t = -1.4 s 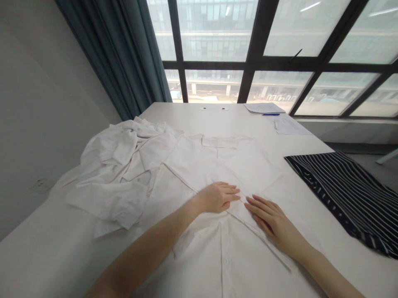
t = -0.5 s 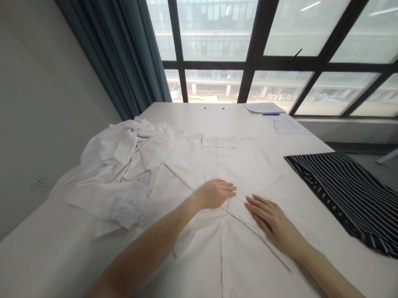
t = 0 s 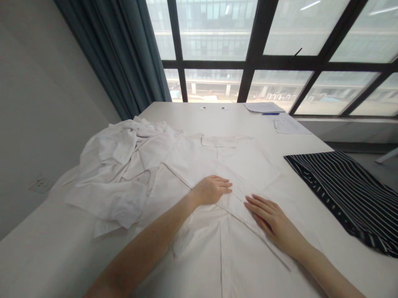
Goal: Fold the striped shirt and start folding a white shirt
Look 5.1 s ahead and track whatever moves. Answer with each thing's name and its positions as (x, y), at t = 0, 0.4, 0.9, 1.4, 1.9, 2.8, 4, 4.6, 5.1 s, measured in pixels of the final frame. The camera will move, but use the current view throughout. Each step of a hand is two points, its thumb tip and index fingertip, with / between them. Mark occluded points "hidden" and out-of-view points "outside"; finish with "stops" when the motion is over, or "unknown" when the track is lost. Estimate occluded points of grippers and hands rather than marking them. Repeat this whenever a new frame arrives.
left hand: (224, 191)/(232, 193) (222, 189)/(230, 192) (220, 186)/(226, 189) (217, 182)/(224, 183) (224, 188)/(229, 178) (223, 191)/(222, 172) (210, 211)/(217, 199) (228, 212)/(231, 196) (228, 212)/(227, 191)
right hand: (255, 216)/(243, 204) (254, 216)/(243, 204) (255, 216)/(243, 204) (255, 216)/(243, 204) (255, 216)/(244, 204) (256, 221)/(244, 204) (234, 194)/(224, 180) (235, 190)/(229, 187) (235, 191)/(229, 189)

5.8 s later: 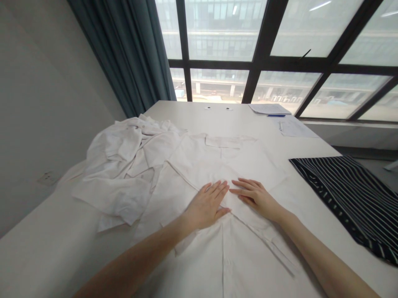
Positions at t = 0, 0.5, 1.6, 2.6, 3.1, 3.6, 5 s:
left hand: (231, 211)/(230, 188) (231, 209)/(229, 188) (209, 184)/(208, 170) (206, 158)/(201, 148) (199, 147)/(191, 141) (199, 144)/(191, 139) (179, 166)/(180, 156)

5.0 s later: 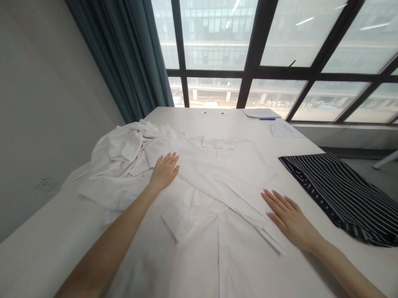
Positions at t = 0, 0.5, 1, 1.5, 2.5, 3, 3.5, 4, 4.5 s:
white button-up shirt: (219, 207) (219, 207) (219, 207) (219, 207) (219, 207) (219, 207) (219, 208) (220, 205) (221, 221)
left hand: (178, 166)/(178, 157) (180, 216)/(185, 198) (172, 206)/(176, 199) (182, 219)/(191, 210) (190, 248)/(203, 224) (184, 182)/(188, 174) (185, 146)/(182, 141) (188, 129)/(184, 128) (148, 202)/(149, 202)
right hand: (268, 214)/(264, 194) (256, 230)/(244, 212) (251, 225)/(236, 211) (251, 227)/(235, 221) (241, 249)/(230, 219) (262, 192)/(255, 181) (254, 149)/(258, 143) (260, 135)/(261, 135) (313, 214)/(309, 210)

